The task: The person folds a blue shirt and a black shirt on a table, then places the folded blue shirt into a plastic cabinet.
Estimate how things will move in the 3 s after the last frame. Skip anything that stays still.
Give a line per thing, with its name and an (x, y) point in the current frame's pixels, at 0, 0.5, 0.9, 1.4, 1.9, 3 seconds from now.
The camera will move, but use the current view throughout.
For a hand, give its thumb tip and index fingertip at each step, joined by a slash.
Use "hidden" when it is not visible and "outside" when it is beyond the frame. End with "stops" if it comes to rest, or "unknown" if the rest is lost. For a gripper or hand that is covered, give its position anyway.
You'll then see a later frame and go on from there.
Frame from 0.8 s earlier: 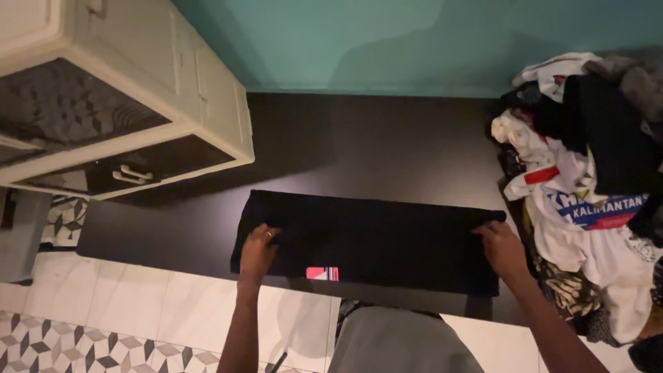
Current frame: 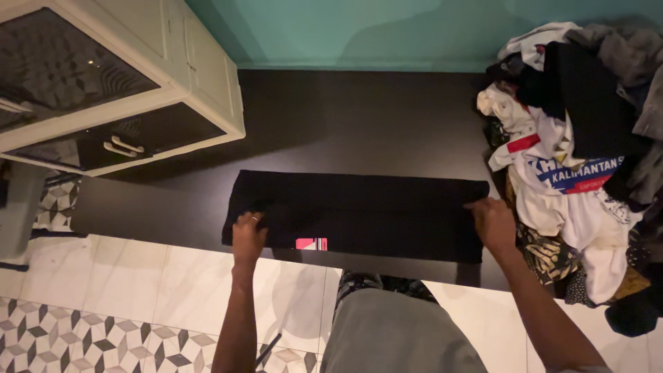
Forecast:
left hand: (267, 230)/(264, 216) (266, 241)/(268, 226) (266, 239)/(270, 231) (336, 196)/(335, 179) (326, 183)/(311, 167) (273, 191)/(265, 173)
right hand: (480, 211)/(466, 205) (479, 223)/(471, 210) (440, 207)/(439, 186) (392, 196)/(391, 174) (437, 189)/(449, 170) (403, 194)/(405, 173)

